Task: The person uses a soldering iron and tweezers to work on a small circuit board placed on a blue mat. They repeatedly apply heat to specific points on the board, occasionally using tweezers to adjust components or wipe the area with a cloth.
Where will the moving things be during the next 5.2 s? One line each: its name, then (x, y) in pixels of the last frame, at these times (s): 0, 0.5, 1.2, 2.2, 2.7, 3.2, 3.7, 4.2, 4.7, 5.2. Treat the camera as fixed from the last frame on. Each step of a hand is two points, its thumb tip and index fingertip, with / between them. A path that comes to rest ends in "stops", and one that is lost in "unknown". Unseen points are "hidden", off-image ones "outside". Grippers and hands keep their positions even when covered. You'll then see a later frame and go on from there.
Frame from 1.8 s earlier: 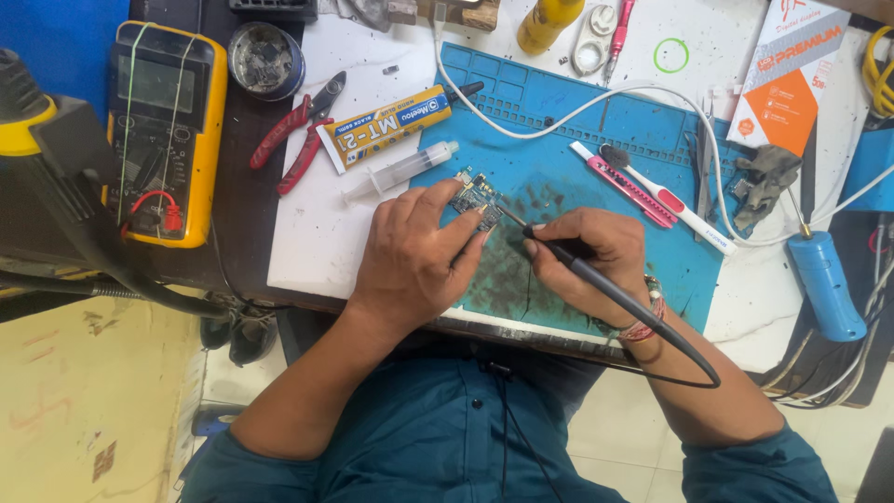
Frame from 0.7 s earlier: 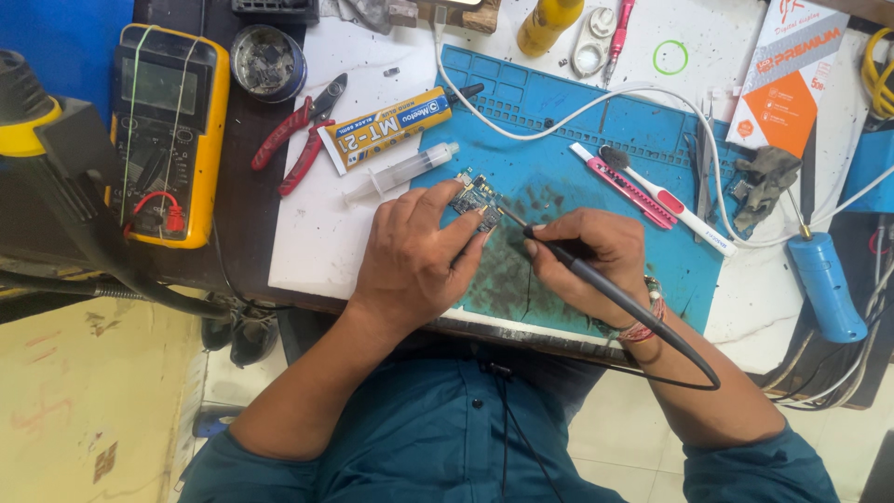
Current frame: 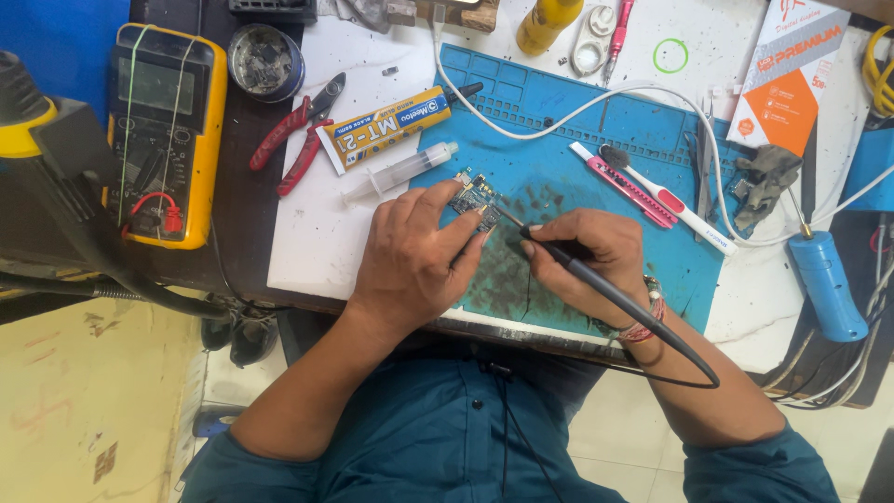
black corded soldering iron: (584, 271) (583, 271) (595, 261) (560, 289) (476, 281) hidden hidden hidden hidden hidden
stained white cloth: hidden hidden hidden hidden hidden hidden hidden (327, 18) (294, 304) (469, 229)
silver metal tweezers: (705, 161) (705, 161) (705, 161) (705, 161) (705, 161) (705, 161) (705, 161) (705, 161) (710, 136) (715, 111)
left hand: (481, 241)/(477, 213) (481, 241)/(477, 213) (482, 241)/(477, 215) (523, 307)/(558, 282) (470, 288)/(493, 275) unknown
right hand: (530, 248)/(539, 235) (529, 246)/(539, 232) (550, 231)/(558, 219) (534, 254)/(532, 232) (532, 249)/(542, 232) (544, 236)/(554, 217) (543, 234)/(553, 218) (552, 232)/(561, 219) (702, 153)/(704, 152) (721, 129)/(730, 125)

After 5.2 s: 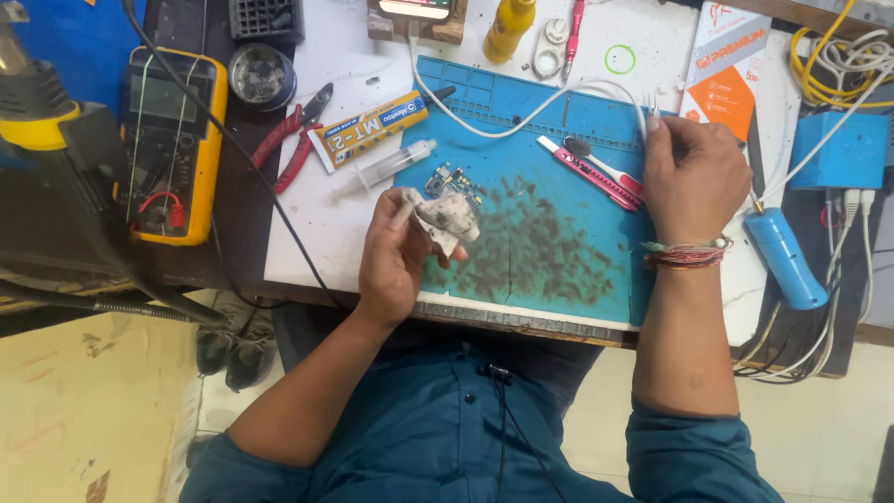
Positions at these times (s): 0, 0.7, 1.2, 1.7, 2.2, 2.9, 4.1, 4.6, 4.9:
stained white cloth: (446, 219) (462, 206) (447, 197) (455, 208) (496, 244) (498, 245) (562, 208) (543, 199) (563, 195)
silver metal tweezers: (652, 115) (538, 204) (501, 215) (505, 217) (500, 235) (503, 224) hidden hidden (559, 192)
left hand: (401, 211)/(424, 196) (436, 212)/(452, 198) (421, 206)/(431, 187) (413, 217)/(387, 176) (483, 242)/(487, 227) (486, 233)/(488, 221) (555, 214)/(566, 176) (521, 209)/(547, 168) (513, 231)/(537, 173)
right hand: (658, 128)/(667, 125) (561, 202)/(552, 187) (507, 225)/(505, 203) (516, 222)/(514, 213) (520, 233)/(511, 222) (517, 229)/(511, 218) (550, 217)/(558, 210) (561, 211)/(561, 200) (546, 214)/(531, 199)

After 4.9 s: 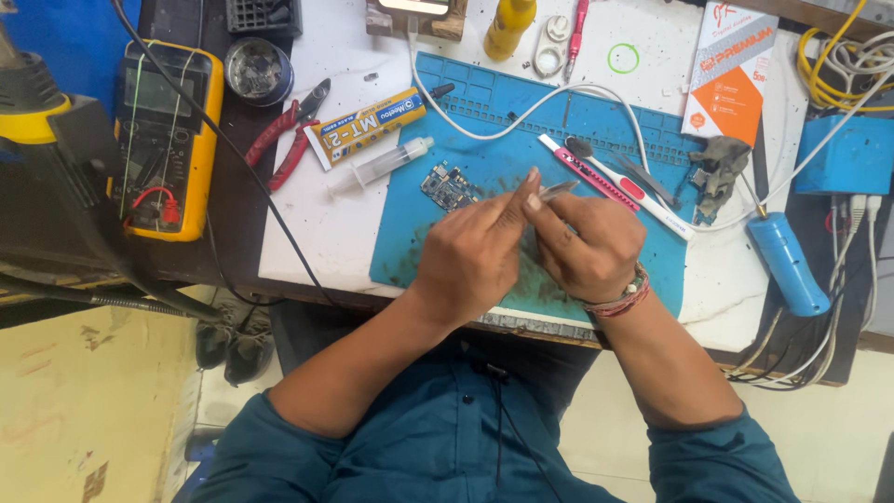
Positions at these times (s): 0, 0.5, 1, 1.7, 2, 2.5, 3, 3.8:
stained white cloth: (561, 196) (595, 189) (531, 208) (523, 213) stops
silver metal tweezers: (557, 191) (610, 219) (564, 227) (557, 220) stops
left hand: (509, 231)/(534, 172) (538, 308)/(546, 267) (466, 225)/(443, 172) (459, 237)/(458, 204) stops
right hand: (543, 214)/(527, 199) (561, 179)/(560, 168) (518, 211)/(516, 198) (511, 227)/(510, 211) stops

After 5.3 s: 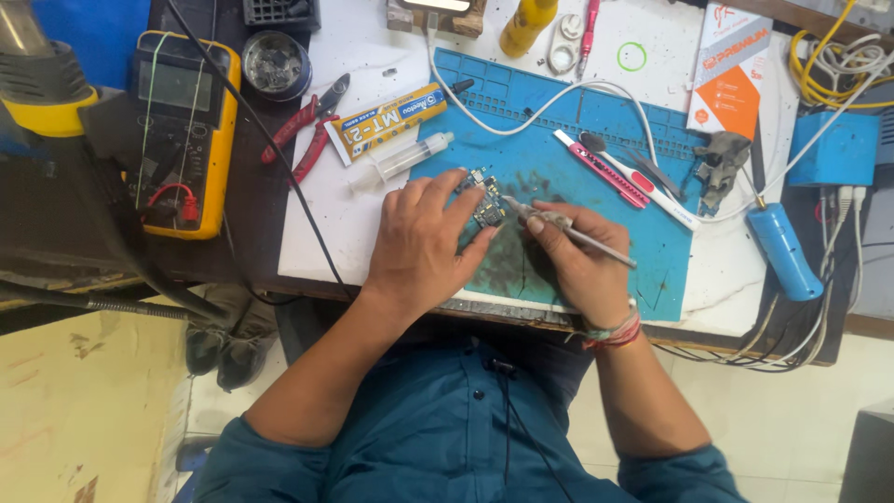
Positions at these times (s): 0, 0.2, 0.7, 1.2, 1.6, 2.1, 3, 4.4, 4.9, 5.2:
stained white cloth: (545, 218) (525, 220) (538, 226) (532, 236) (531, 238) stops
silver metal tweezers: (577, 235) (553, 243) (570, 254) (558, 260) (558, 262) (560, 262) (556, 260) (557, 265) (547, 261) (555, 266)
right hand: (534, 227)/(533, 208) (523, 231)/(528, 211) (535, 238)/(541, 227) (528, 243)/(535, 231) stops

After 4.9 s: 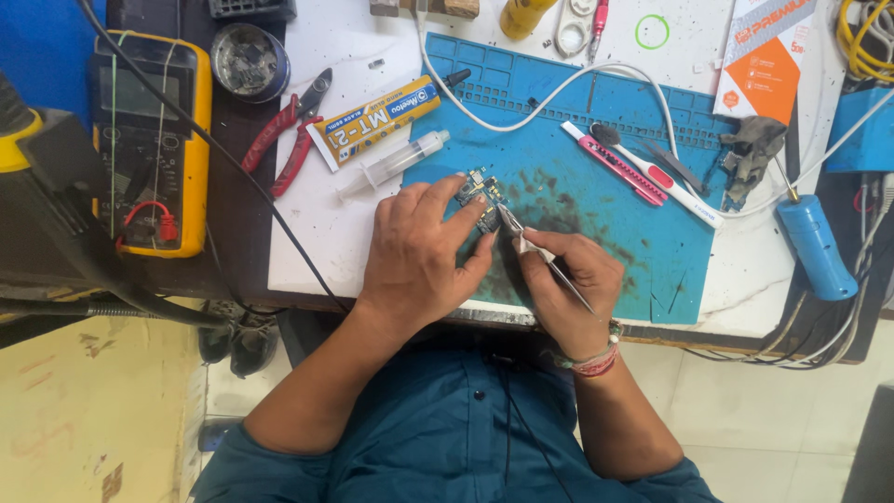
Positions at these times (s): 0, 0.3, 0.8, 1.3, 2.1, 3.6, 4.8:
small circuit board: (482, 200) (480, 199) (478, 200) (502, 217) (480, 212) (472, 202) (472, 202)
stained white cloth: (524, 242) (527, 243) (519, 241) (537, 257) (529, 248) (615, 142) (615, 142)
silver metal tweezers: (550, 264) (559, 270) (548, 263) (568, 282) (560, 278) (583, 180) (583, 180)
left hand: (488, 243)/(481, 202) (487, 243)/(479, 201) (486, 243)/(478, 201) (501, 262)/(500, 216) (475, 250)/(474, 189) (370, 363)/(357, 363) (337, 360)/(325, 361)
right hand: (531, 248)/(533, 235) (529, 247)/(531, 234) (525, 249)/(526, 233) (541, 270)/(544, 253) (530, 252)/(538, 242) (602, 233)/(633, 187) (583, 333)/(567, 327)

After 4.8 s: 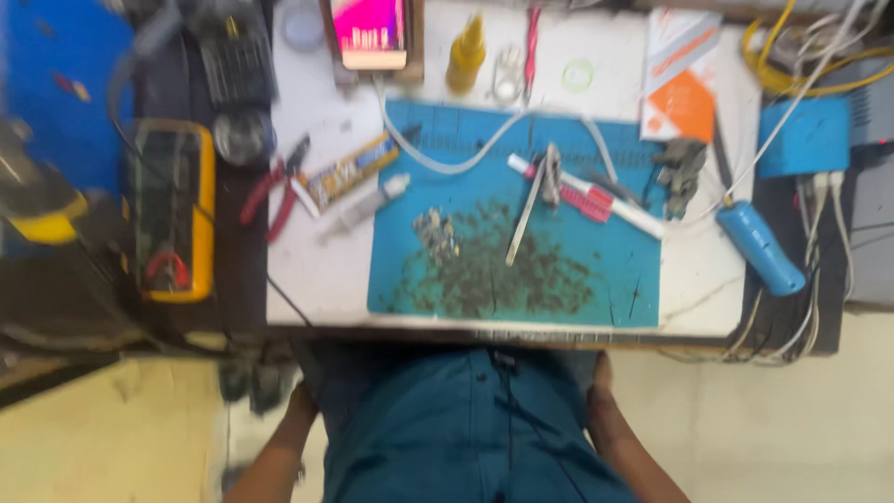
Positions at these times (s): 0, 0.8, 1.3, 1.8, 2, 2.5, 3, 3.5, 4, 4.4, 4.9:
small circuit board: (437, 236) (439, 222) (452, 227) (463, 219) stops
stained white cloth: (552, 173) (554, 145) (534, 125) stops
silver metal tweezers: (528, 210) (541, 183) (594, 190) (583, 243) (569, 246) (525, 261) (525, 264) (524, 268) (526, 267) (520, 267) (549, 228)
left hand: (340, 386)/(329, 388) (447, 255)/(412, 193) (460, 260)/(432, 199) (466, 254)/(444, 190) (466, 254)/(443, 192) (466, 253)/(455, 221) stops
right hand: (579, 345)/(564, 341) (532, 196)/(551, 199) (611, 215)/(629, 209) (572, 235)/(586, 231) (536, 228)/(541, 220) (505, 247)/(506, 233) (501, 248)/(503, 237) (497, 249)/(501, 236) (499, 248)/(503, 233) (495, 251)/(498, 235) (518, 243)/(543, 197)

